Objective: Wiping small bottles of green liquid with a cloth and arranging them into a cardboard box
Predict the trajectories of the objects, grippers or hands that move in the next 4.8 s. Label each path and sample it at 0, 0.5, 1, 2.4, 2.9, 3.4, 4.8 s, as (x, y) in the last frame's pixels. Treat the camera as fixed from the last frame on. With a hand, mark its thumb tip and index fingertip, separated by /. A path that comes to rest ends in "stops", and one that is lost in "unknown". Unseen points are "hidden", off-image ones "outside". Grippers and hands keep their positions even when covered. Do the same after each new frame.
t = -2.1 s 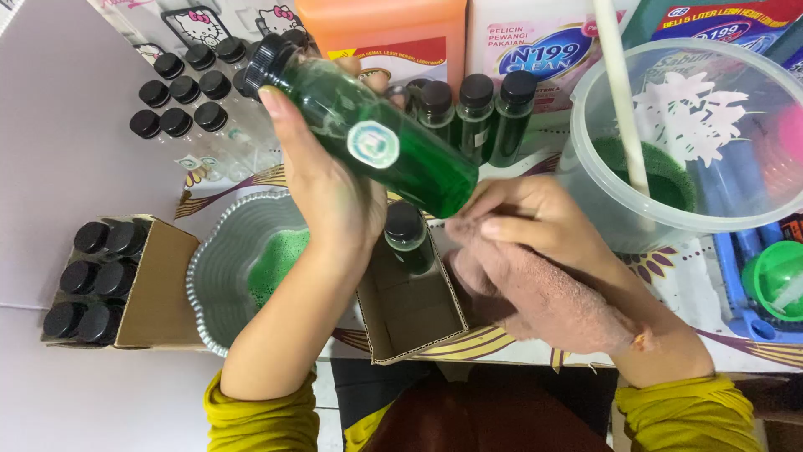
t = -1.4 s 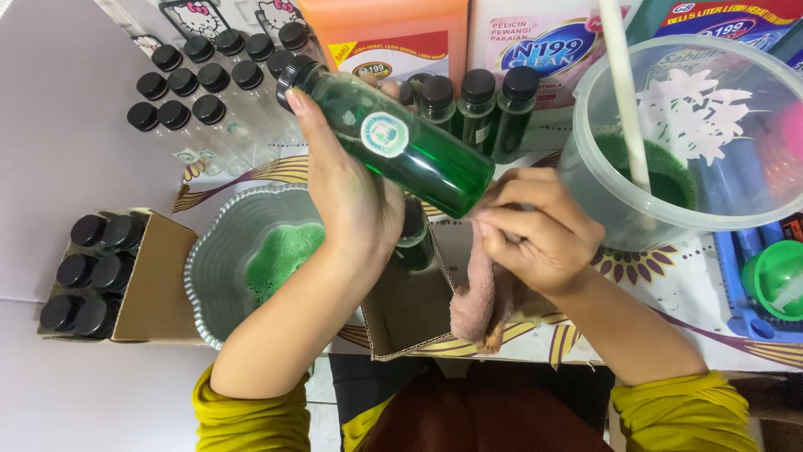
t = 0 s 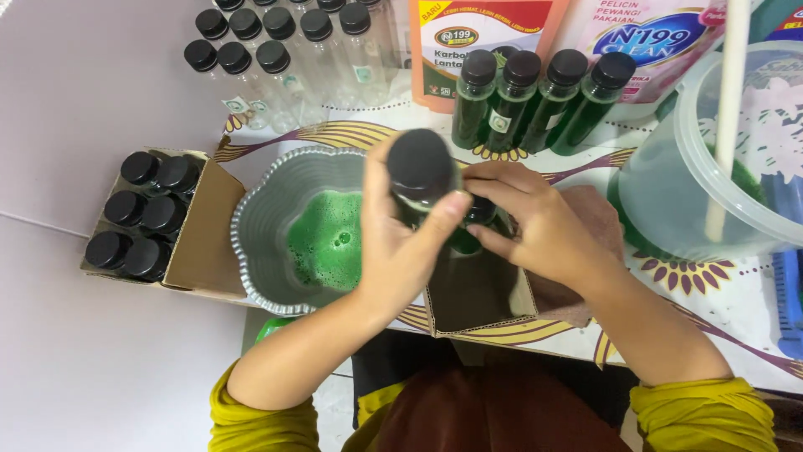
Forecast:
small black-capped bottle of green liquid: (424, 195) (445, 217) (438, 212) (449, 215) hidden hidden (451, 224)
small black-capped bottle of green liquid: (473, 100) (473, 100) (473, 100) (473, 100) (473, 100) (473, 100) (483, 86)
dusty pink cloth: (583, 251) (583, 251) (583, 251) (583, 251) (583, 251) (583, 251) (589, 224)
left hand: (462, 196)/(420, 141) (483, 237)/(468, 185) (451, 229)/(455, 176) (470, 227)/(448, 198) (465, 218)/(451, 191) (468, 226)/(449, 201) (510, 77)/(496, 47)
right hand: (468, 227)/(460, 185) (492, 215)/(475, 181) (487, 217)/(469, 191) (489, 219)/(473, 175) (483, 213)/(476, 186) (494, 197)/(479, 183) (617, 199)/(603, 158)

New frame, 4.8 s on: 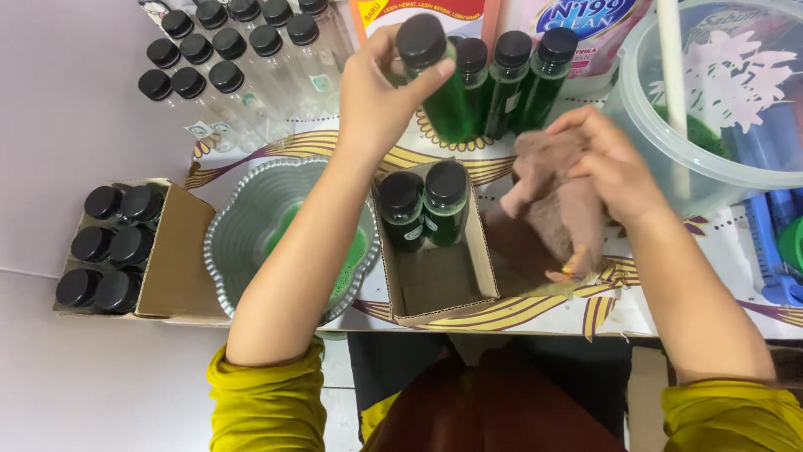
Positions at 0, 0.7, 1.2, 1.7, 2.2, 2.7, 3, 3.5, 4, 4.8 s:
small black-capped bottle of green liquid: (438, 80) (470, 132) (476, 140) (473, 140) (481, 143) (488, 151) (485, 156) (483, 147) (485, 147) (496, 174)
dusty pink cloth: (555, 201) (496, 156) (520, 175) (522, 178) (536, 183) (537, 178) (535, 186) (530, 156) (535, 148) (548, 201)
left hand: (447, 66)/(429, 39) (493, 145)/(493, 107) (500, 147)/(490, 92) (501, 152)/(491, 99) (506, 158)/(495, 101) (508, 169)/(501, 108) (507, 171)/(500, 123) (497, 147)/(494, 100) (492, 138)/(478, 106) (520, 175)/(517, 140)
right hand: (575, 172)/(556, 134) (474, 136)/(502, 56) (496, 134)/(485, 86) (500, 126)/(485, 98) (505, 131)/(493, 104) (504, 123)/(499, 87) (495, 130)/(491, 101) (490, 150)/(483, 132) (508, 122)/(503, 109) (500, 165)/(503, 147)

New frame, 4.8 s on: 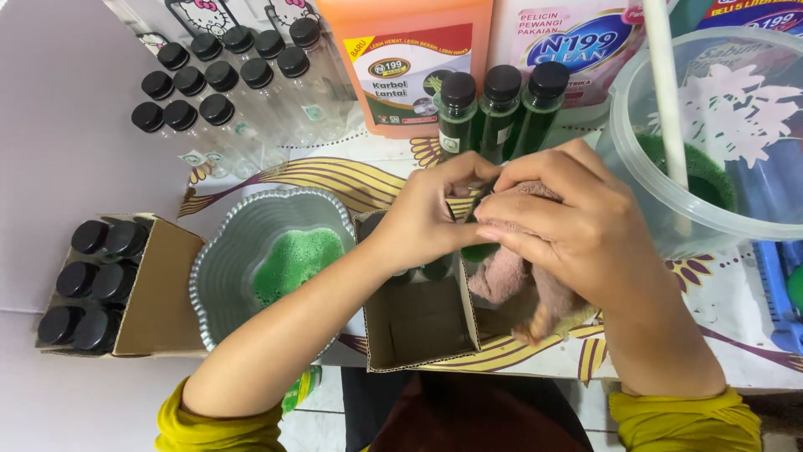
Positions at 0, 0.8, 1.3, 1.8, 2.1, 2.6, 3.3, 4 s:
small black-capped bottle of green liquid: (481, 223) (484, 205) (471, 192) (469, 197) (476, 200) (484, 207) (502, 243) (497, 246)
dusty pink cloth: (527, 266) (535, 256) (500, 252) (517, 240) (532, 247) (536, 216) (554, 177) (554, 273)
left hand: (505, 227)/(501, 190) (502, 220)/(485, 158) (481, 189)/(469, 144) (468, 175)/(466, 133) (471, 176)/(467, 127) (481, 200)/(473, 147) (497, 264)/(521, 167) (499, 253)/(498, 189)
right hand: (481, 221)/(484, 202) (525, 158)/(518, 157) (472, 187)/(490, 171) (478, 190)/(495, 165) (498, 182)/(490, 167) (530, 126)/(537, 115) (535, 115)/(550, 103) (514, 242)/(503, 186)

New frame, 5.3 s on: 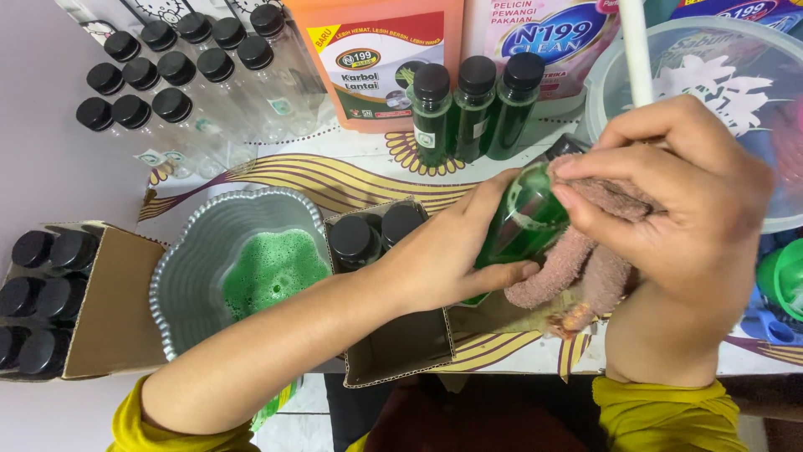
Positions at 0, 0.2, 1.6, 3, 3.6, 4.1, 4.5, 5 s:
small black-capped bottle of green liquid: (521, 223) (521, 203) (493, 195) (505, 197) (518, 234) (528, 242) (524, 212) (503, 191)
dusty pink cloth: (583, 254) (610, 253) (590, 284) (534, 275) (635, 314) (644, 289) (605, 307) (546, 294)
left hand: (531, 270)/(515, 169) (525, 260)/(501, 157) (518, 247)/(476, 155) (499, 252)/(488, 169) (517, 282)/(514, 192) (518, 287)/(521, 203) (518, 270)/(501, 181) (522, 253)/(487, 147)
right hand: (555, 166)/(568, 158) (600, 171)/(610, 153) (602, 212)/(624, 184) (521, 181)/(518, 172) (547, 252)/(556, 230) (534, 210)/(549, 210) (565, 125)/(545, 151) (574, 188)/(604, 164)

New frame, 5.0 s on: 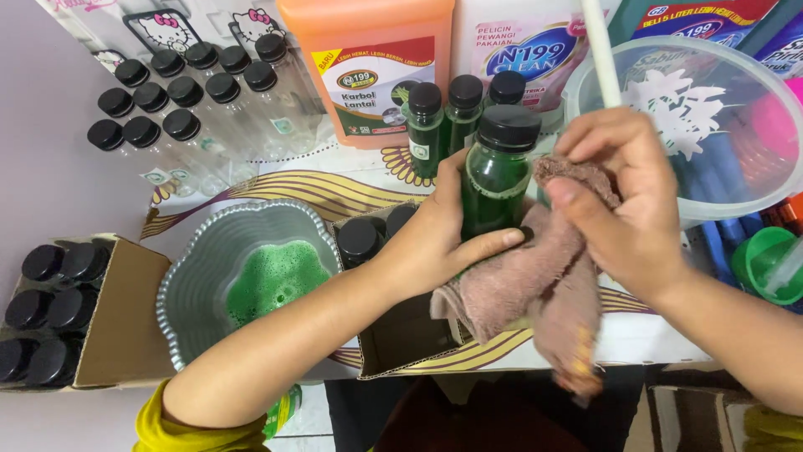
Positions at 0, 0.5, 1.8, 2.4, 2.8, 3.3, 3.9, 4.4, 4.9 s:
small black-capped bottle of green liquid: (496, 186) (484, 194) (486, 192) (478, 185) (482, 193) (482, 182) (476, 189) stops
dusty pink cloth: (540, 274) (518, 235) (497, 276) (513, 250) (504, 262) (502, 273) (489, 303) (503, 258) (488, 344)
left hand: (515, 239)/(479, 149) (505, 234)/(471, 150) (470, 195)/(484, 135) (459, 181)/(480, 126) (468, 189)/(491, 134) (463, 182)/(483, 131) (453, 180)/(478, 132) (481, 207)/(488, 136) (464, 180)/(473, 118)
right hand: (557, 177)/(581, 156) (527, 197)/(529, 148) (475, 239)/(484, 245) (467, 278)/(450, 285) (489, 195)/(483, 198) (468, 289)/(457, 295) (479, 277)/(461, 265) (517, 196)/(506, 181) (458, 319)/(439, 318)

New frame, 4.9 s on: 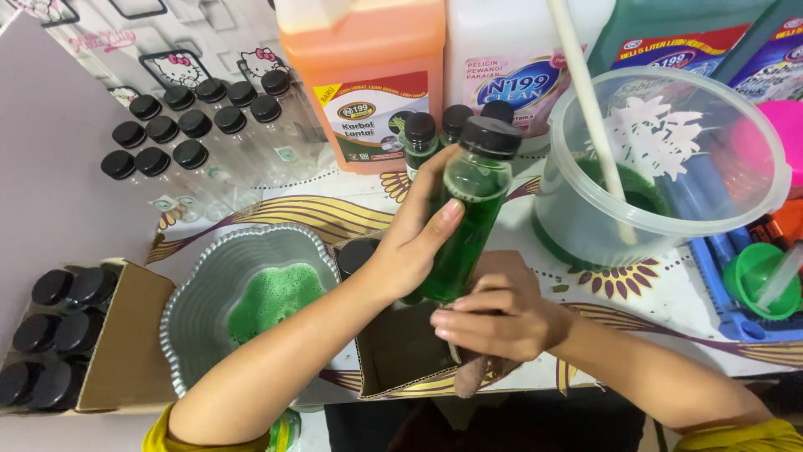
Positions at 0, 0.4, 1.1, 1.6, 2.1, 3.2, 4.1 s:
small black-capped bottle of green liquid: (468, 211) (465, 205) (463, 203) (451, 203) (460, 206) (448, 204) (451, 203)
dusty pink cloth: (483, 358) (489, 261) (483, 313) (473, 309) (483, 268) (482, 249) (486, 257)
left hand: (454, 202)/(462, 145) (458, 201)/(465, 144) (454, 194)/(465, 149) (438, 186)/(457, 147) (447, 195)/(459, 145) (435, 182)/(451, 136) (446, 192)/(455, 147)
right hand: (454, 335)/(435, 334) (494, 187)/(486, 179) (484, 268)/(467, 268) (462, 287)/(444, 278) (491, 196)/(479, 187) (485, 173)/(475, 157) (489, 173)/(480, 155)

